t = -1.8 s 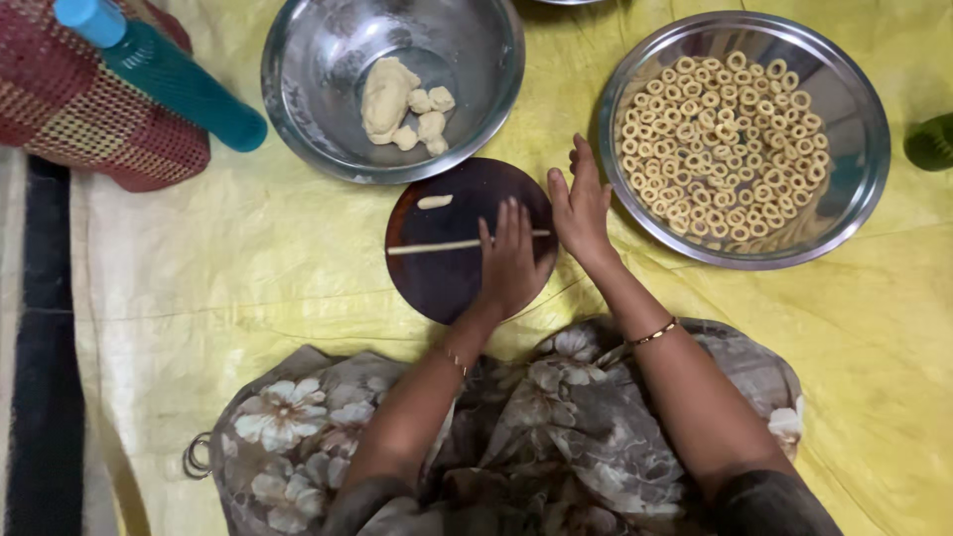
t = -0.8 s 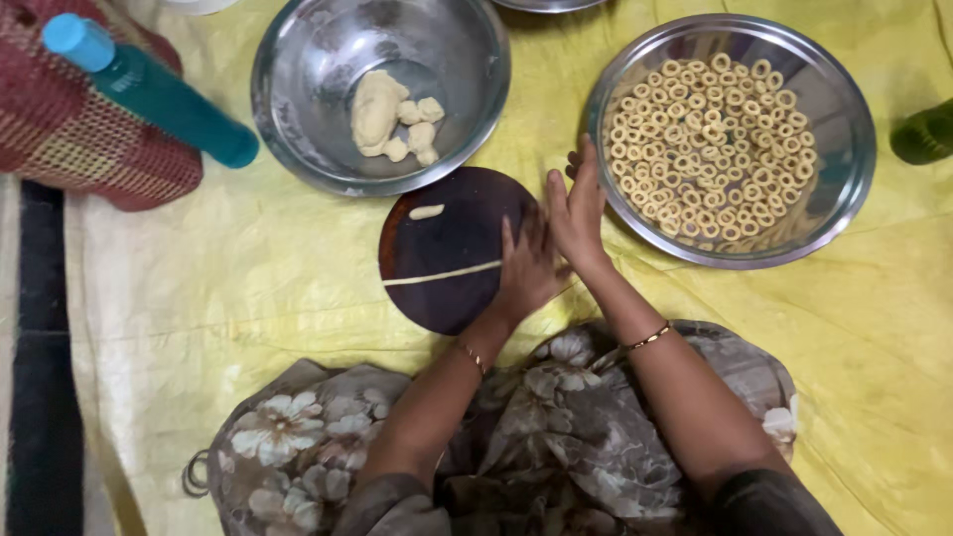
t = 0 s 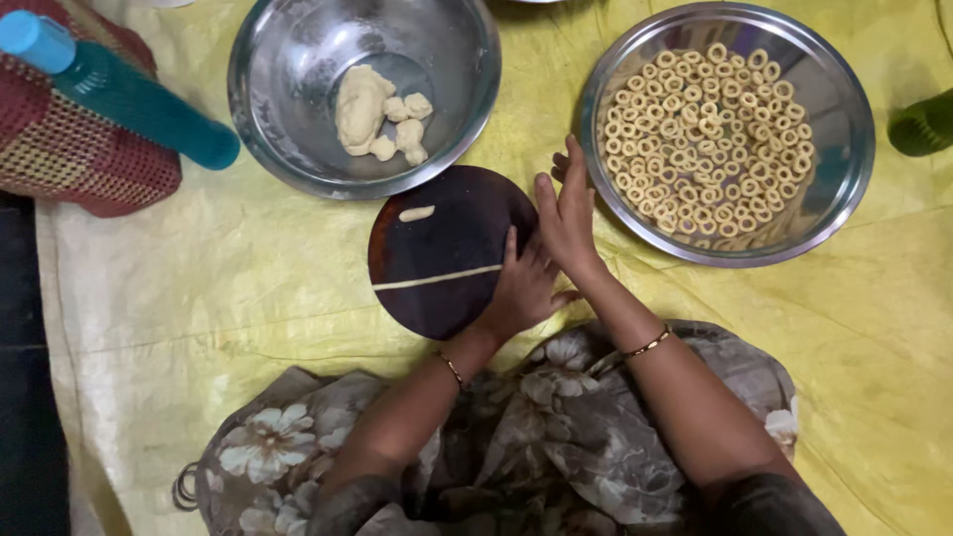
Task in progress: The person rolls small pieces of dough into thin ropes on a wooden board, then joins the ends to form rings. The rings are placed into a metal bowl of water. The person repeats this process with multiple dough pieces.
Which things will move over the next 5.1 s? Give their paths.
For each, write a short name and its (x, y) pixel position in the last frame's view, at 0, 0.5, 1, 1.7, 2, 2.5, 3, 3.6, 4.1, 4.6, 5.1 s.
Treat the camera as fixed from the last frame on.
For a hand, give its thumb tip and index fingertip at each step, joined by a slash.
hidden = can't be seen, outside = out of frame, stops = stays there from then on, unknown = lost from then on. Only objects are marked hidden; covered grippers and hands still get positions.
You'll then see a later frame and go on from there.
thin dough rope: (456, 275) (445, 254) (455, 251) (457, 258) (452, 245) (444, 271) (443, 270) (433, 257) (440, 258) (443, 259) (448, 249)
left hand: (581, 295)/(571, 235) (556, 232)/(539, 175) (416, 259)/(364, 224) (420, 293)/(375, 253) (414, 270)/(369, 235) (383, 298)/(364, 262) (372, 292)/(368, 277) (359, 282)/(357, 275) (364, 287)/(348, 261) (463, 287)/(413, 252) (462, 270)/(416, 231)
right hand: (541, 177)/(573, 139) (542, 179)/(574, 143) (540, 185)/(570, 146) (531, 188)/(561, 148) (530, 191)/(560, 153) (505, 270)/(500, 229) (520, 263)/(511, 241) (520, 234)/(521, 230) (521, 238)/(522, 219) (536, 199)/(546, 176) (531, 202)/(543, 176)

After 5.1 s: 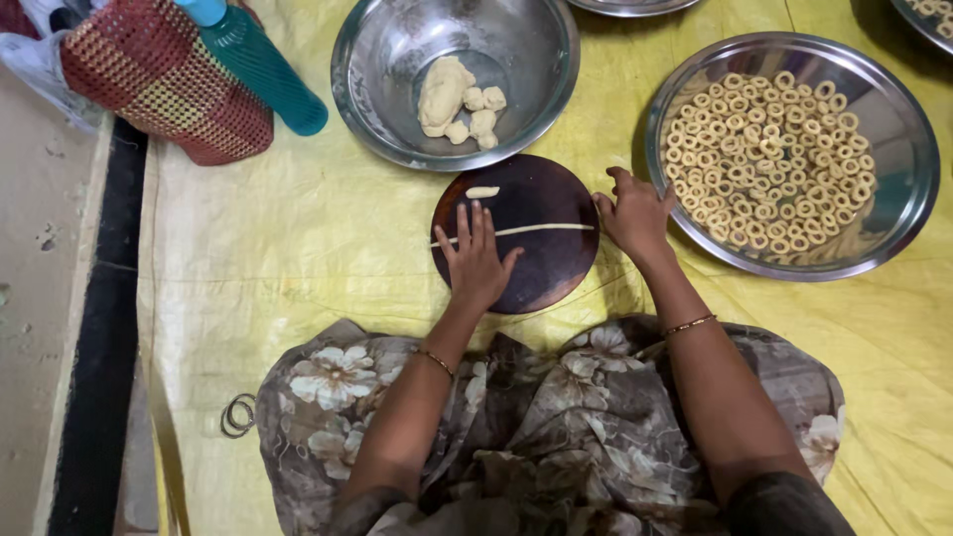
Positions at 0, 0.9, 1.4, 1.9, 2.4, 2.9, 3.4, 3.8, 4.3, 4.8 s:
left hand: (522, 252)/(485, 210) (563, 257)/(529, 212) (590, 284)/(559, 233) (593, 261)/(562, 213) (614, 273)/(588, 222) (621, 291)/(592, 237) (516, 288)/(477, 247) (512, 274)/(476, 231) (488, 272)/(452, 230) (487, 307)/(456, 257)

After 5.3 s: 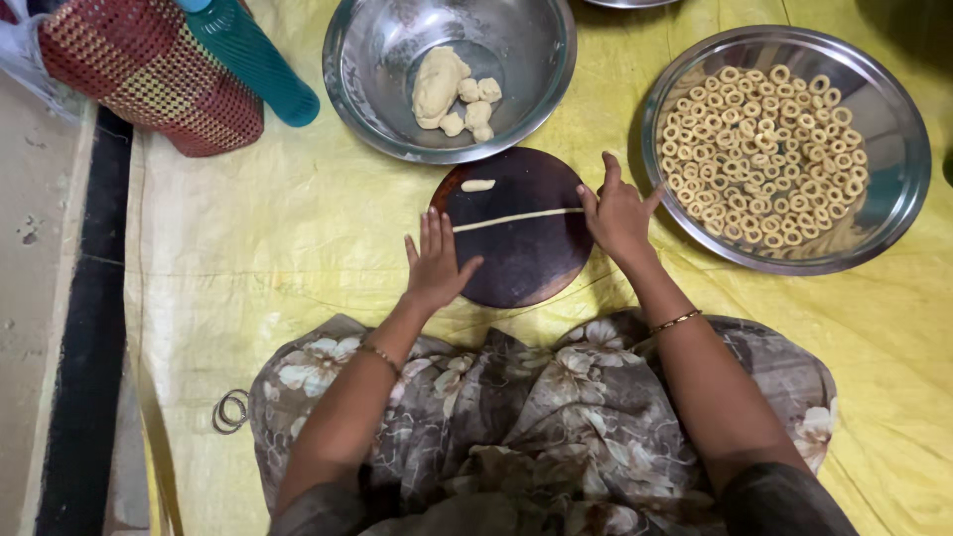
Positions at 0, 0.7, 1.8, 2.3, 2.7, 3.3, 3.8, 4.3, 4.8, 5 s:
thin dough rope: (505, 219) (506, 223) (508, 239) (503, 228) (508, 227) (505, 235) (498, 234) (496, 233) (491, 237) (487, 234)
left hand: (480, 256)/(442, 212) (498, 253)/(458, 214) (479, 283)/(439, 244) (471, 254)/(436, 219) (444, 252)/(440, 229) (439, 251)/(441, 245) (430, 250)/(429, 236) (478, 243)/(474, 228) (541, 243)/(536, 214) (541, 244)/(539, 217)
right hand: (580, 189)/(611, 156) (585, 187)/(616, 154) (582, 188)/(613, 157) (567, 209)/(583, 184) (580, 252)/(575, 210) (577, 225)/(579, 220) (574, 230)/(573, 218) (571, 231)/(572, 216) (573, 226)/(575, 215) (576, 235)/(577, 223)

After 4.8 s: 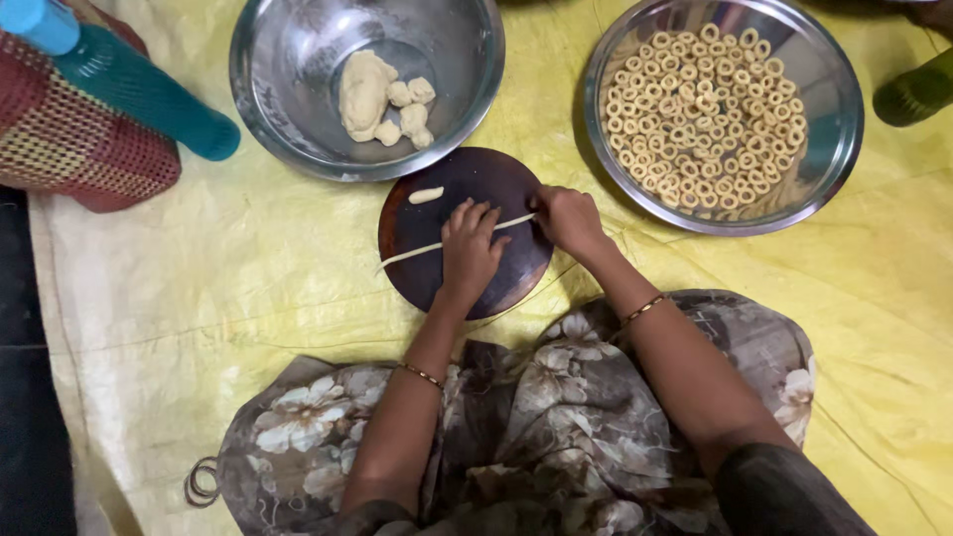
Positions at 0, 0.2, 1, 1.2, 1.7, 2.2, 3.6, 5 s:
thin dough rope: (454, 241) (449, 238) (455, 237) (454, 236) (448, 240) (445, 239) (447, 245) (435, 248)
left hand: (506, 239)/(496, 210) (507, 240)/(500, 212) (505, 236)/(496, 216) (503, 236)/(496, 217) (500, 233)/(494, 219) (499, 230)/(495, 218) (508, 227)/(498, 221) (490, 227)/(490, 215)
right hand: (536, 216)/(536, 204) (541, 225)/(539, 212) (541, 233)/(526, 215) (537, 233)/(531, 231) (516, 235)/(524, 227) (508, 229)/(517, 225) (522, 211)/(526, 205) (516, 234)/(510, 225)

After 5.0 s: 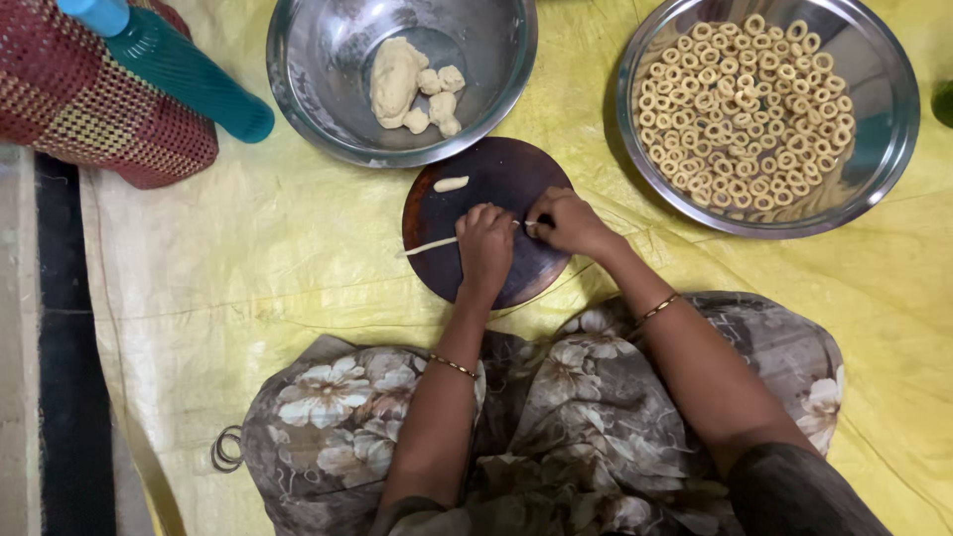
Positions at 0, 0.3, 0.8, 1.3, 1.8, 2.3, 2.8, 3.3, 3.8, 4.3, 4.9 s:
small dough ring: (530, 228) (522, 212) (484, 245) (480, 253) (483, 255) (490, 269) (490, 277) (491, 283) (472, 263) (465, 258) (462, 260)
left hand: (511, 222)/(511, 210) (517, 226)/(510, 205) (474, 241)/(476, 231) (468, 246)/(471, 238) (475, 249)/(479, 242) (476, 257)/(484, 261) (478, 263)/(487, 272) (481, 276)/(491, 279) (460, 264)/(466, 266) (453, 262)/(463, 261) (455, 262)/(456, 266)
right hand: (536, 230)/(531, 220) (528, 213)/(521, 209) (493, 239)/(484, 232) (491, 250)/(484, 246) (495, 255)/(491, 249) (494, 269)/(483, 257) (491, 276)/(486, 268) (497, 286)/(484, 254) (499, 269)/(492, 235) stops

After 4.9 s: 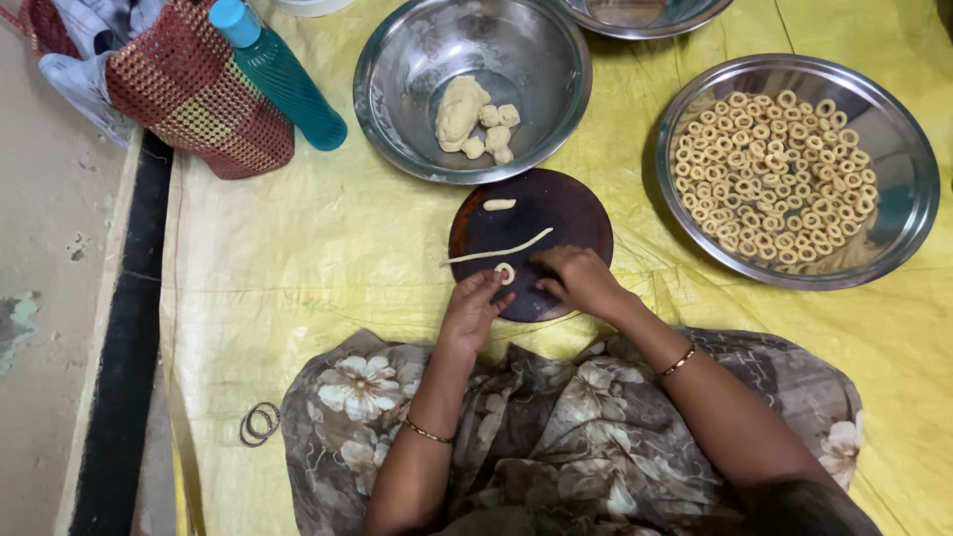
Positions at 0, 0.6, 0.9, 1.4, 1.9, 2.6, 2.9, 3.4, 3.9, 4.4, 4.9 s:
small dough ring: (505, 274) (507, 282) (517, 266) (528, 270) (520, 284) (525, 287) (528, 288) (529, 282) (519, 278) (528, 285) (519, 273)
left hand: (497, 276)/(498, 279) (492, 270)/(504, 276) (492, 266)/(515, 268) (516, 274)/(524, 275) (517, 279)/(522, 284) (517, 283)/(523, 287) (514, 278)/(524, 285) (521, 284)/(525, 286) (511, 278)/(516, 279) (518, 280)/(526, 286) (505, 275)/(512, 278)
right hand: (540, 287)/(536, 259) (539, 287)/(535, 261) (532, 271)/(541, 252) (537, 268)/(537, 262) (529, 282)/(525, 271) (533, 266)/(523, 266) (529, 283)/(524, 279) (530, 272)/(523, 265) (528, 279)/(517, 251) (533, 277)/(524, 252) (542, 257)/(539, 233)

